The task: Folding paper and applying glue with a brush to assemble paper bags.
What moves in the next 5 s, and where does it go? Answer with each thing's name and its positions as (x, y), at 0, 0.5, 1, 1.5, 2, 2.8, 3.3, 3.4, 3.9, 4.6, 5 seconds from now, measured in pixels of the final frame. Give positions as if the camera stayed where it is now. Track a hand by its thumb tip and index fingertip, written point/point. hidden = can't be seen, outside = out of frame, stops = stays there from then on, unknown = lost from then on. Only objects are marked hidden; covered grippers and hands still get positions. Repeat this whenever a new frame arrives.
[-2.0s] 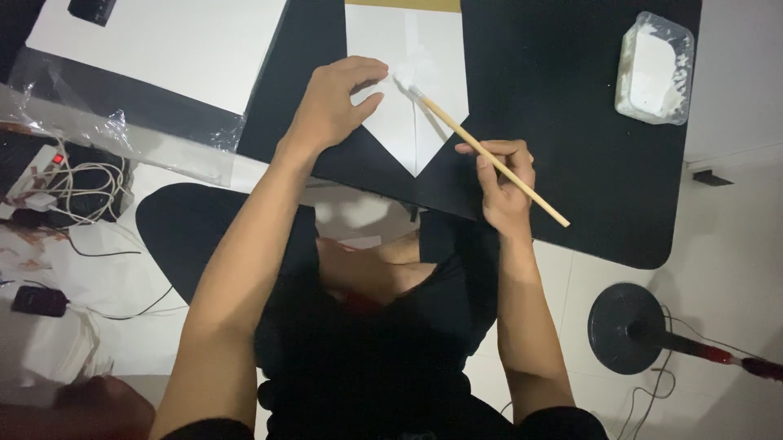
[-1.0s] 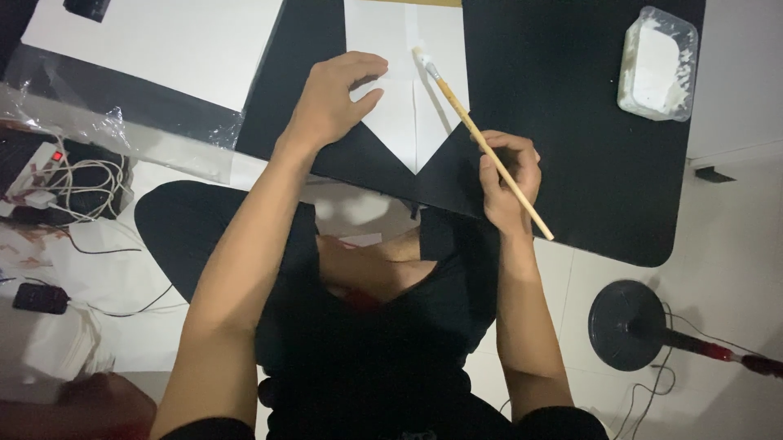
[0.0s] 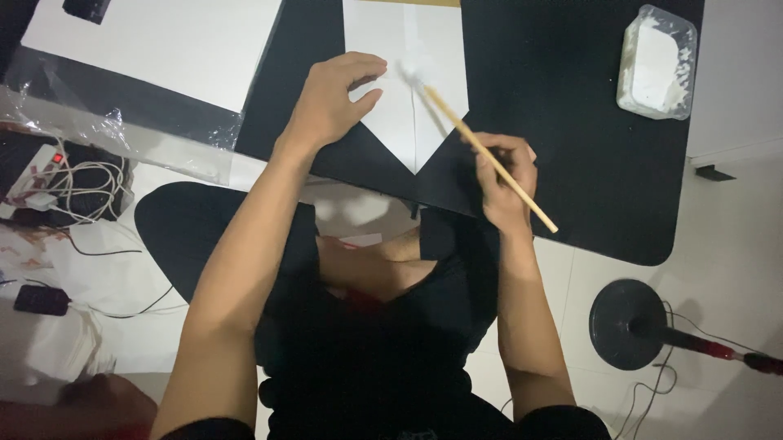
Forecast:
wooden glue brush: (480, 148) (521, 128) (547, 119) (593, 29) (541, 35) (535, 37) (541, 37) stops
right hand: (477, 155)/(482, 139) (532, 146)/(529, 128) (563, 136)/(557, 122) (632, 30)/(611, 26) (563, 28)/(554, 29) (561, 32)/(549, 31) (552, 31)/(538, 32) (552, 32)/(536, 31) (552, 29)/(541, 29) (550, 35)/(536, 30) (547, 33)/(536, 31)

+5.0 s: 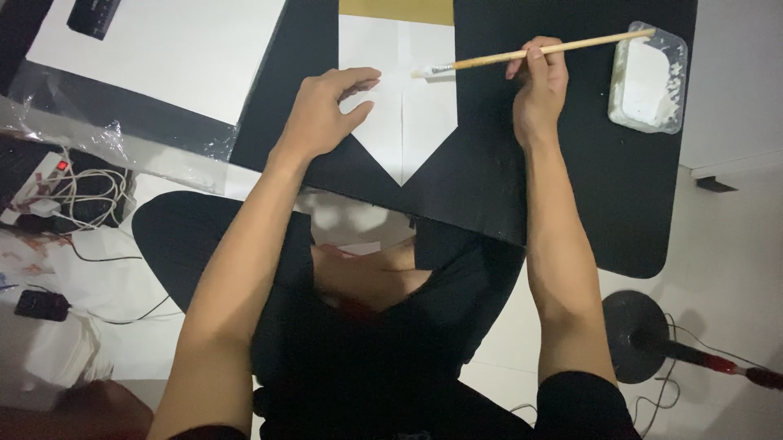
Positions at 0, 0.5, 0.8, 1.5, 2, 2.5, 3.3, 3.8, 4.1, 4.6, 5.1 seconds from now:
wooden glue brush: (533, 53) (541, 54) (534, 52) (538, 52) (538, 51) (541, 52) (549, 54) (544, 54) (552, 55) (534, 53) (529, 52)
right hand: (535, 50)/(524, 48) (540, 50)/(532, 50) (537, 50)/(526, 47) (537, 51)/(527, 48) (538, 51)/(528, 48) (542, 50)/(534, 47) (541, 51)/(537, 52) (553, 49)/(542, 47) (546, 53)/(540, 52) (536, 51)/(526, 46) (531, 49)/(520, 49)

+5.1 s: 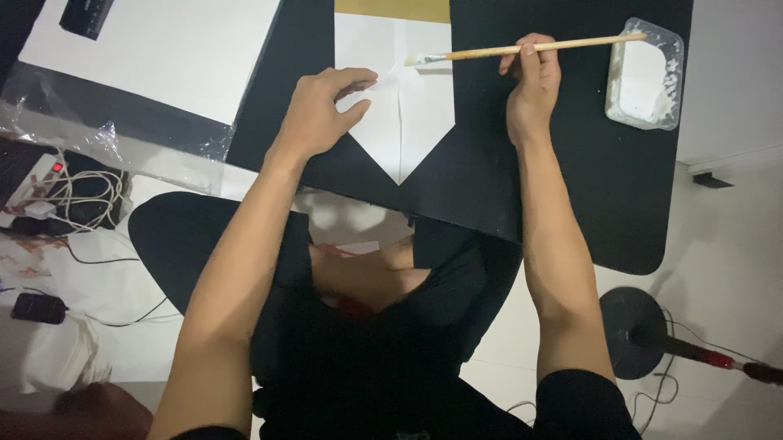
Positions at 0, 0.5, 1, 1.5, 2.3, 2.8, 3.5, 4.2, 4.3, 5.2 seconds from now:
wooden glue brush: (526, 48) (530, 50) (543, 55) (684, 106) (637, 138) stops
left hand: (362, 107)/(371, 75) (361, 106)/(368, 73) (362, 109)/(370, 73) (363, 110)/(369, 78) (362, 109)/(370, 81) (363, 110)/(371, 82) (366, 108)/(373, 82) (367, 105)/(373, 88) (366, 106)/(373, 89) (366, 111)/(378, 96)
right hand: (528, 45)/(517, 45) (536, 48)/(526, 43) (525, 56)/(520, 48) (683, 108)/(686, 104) (618, 160)/(645, 122) (613, 119)/(645, 73) (426, 116)/(433, 68) (430, 115)/(424, 91) (430, 113)/(424, 92) (431, 119)/(420, 103)

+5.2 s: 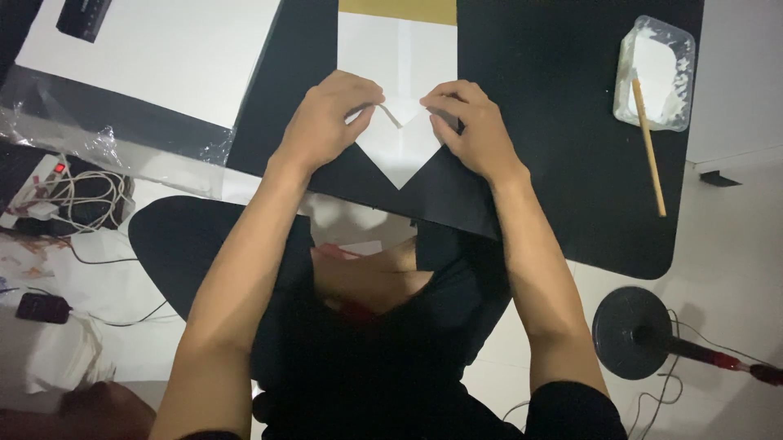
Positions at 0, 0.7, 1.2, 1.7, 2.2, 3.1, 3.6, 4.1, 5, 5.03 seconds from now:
left hand: (368, 114)/(379, 99) (375, 121)/(384, 118) (374, 117)/(389, 117) (383, 118)/(391, 128) (383, 123)/(390, 130) (384, 125)/(388, 131) (373, 110)/(379, 115) stops
right hand: (434, 121)/(423, 105) (430, 116)/(422, 106) (421, 124)/(411, 117) (423, 131)/(407, 122) (424, 133)/(407, 131) (416, 132)/(405, 134) (416, 133)/(407, 133) (422, 130)/(413, 115) (419, 137)/(398, 134) (419, 137)/(399, 134)

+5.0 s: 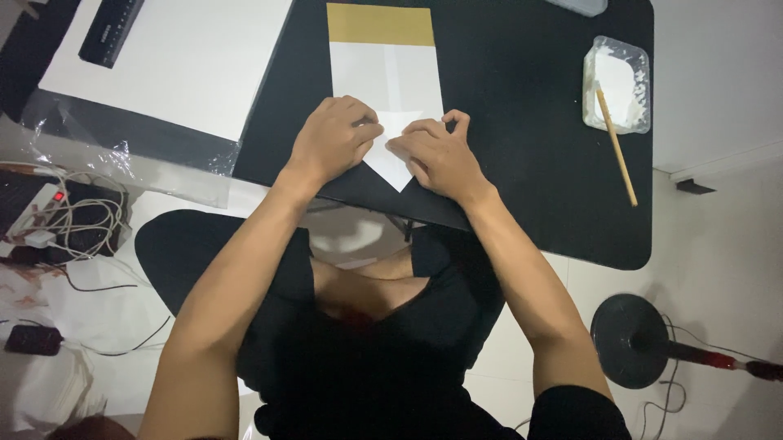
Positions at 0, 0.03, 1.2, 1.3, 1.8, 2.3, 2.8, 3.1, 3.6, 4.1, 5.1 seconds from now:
white paper bag with gold band: (388, 92) (388, 92) (388, 92) (389, 94) (389, 99) (390, 102) (396, 113) (395, 117) (398, 116) (399, 117) (388, 125)
left hand: (371, 130)/(377, 133) (371, 130)/(377, 133) (368, 138)/(374, 135) (364, 151)/(371, 143) (381, 182)/(378, 176) (385, 213)/(385, 187) (397, 220)/(394, 207) (394, 215)/(395, 208) (397, 208)/(398, 202) (393, 214)/(394, 214) (366, 207)/(364, 208)
right hand: (412, 149)/(393, 146) (412, 148)/(394, 147) (434, 171)/(418, 158) (433, 177)/(420, 165) (429, 181)/(422, 169) (408, 220)/(402, 192) (405, 216)/(401, 202) (413, 217)/(408, 195) (410, 216)/(408, 197) (403, 213)/(406, 200) (410, 215)/(411, 205)

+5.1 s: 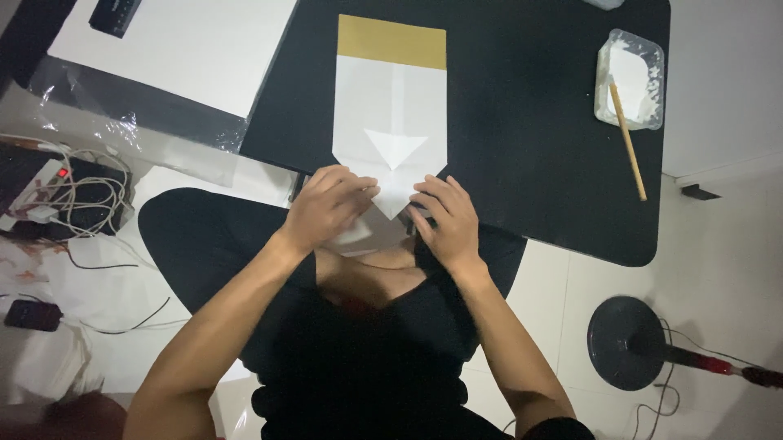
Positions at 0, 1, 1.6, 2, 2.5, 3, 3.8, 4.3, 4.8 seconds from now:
white paper bag with gold band: (391, 111) (393, 113) (395, 111) (396, 112) (396, 114) (397, 115) (396, 100) (405, 65) (377, 47)
left hand: (365, 197)/(363, 198) (377, 187)/(372, 187) (383, 202)/(382, 198) (369, 188)/(367, 186) (376, 193)/(373, 189) (407, 204)/(403, 199) (381, 184)/(373, 182) (388, 134)/(374, 140) (380, 132)/(377, 123)
right hand: (410, 206)/(412, 196) (414, 202)/(412, 188) (414, 204)/(412, 188) (414, 201)/(410, 191) (416, 198)/(416, 192) (416, 200)/(416, 194) (427, 183)/(428, 183) (427, 141)/(427, 140) (418, 115)/(423, 117)

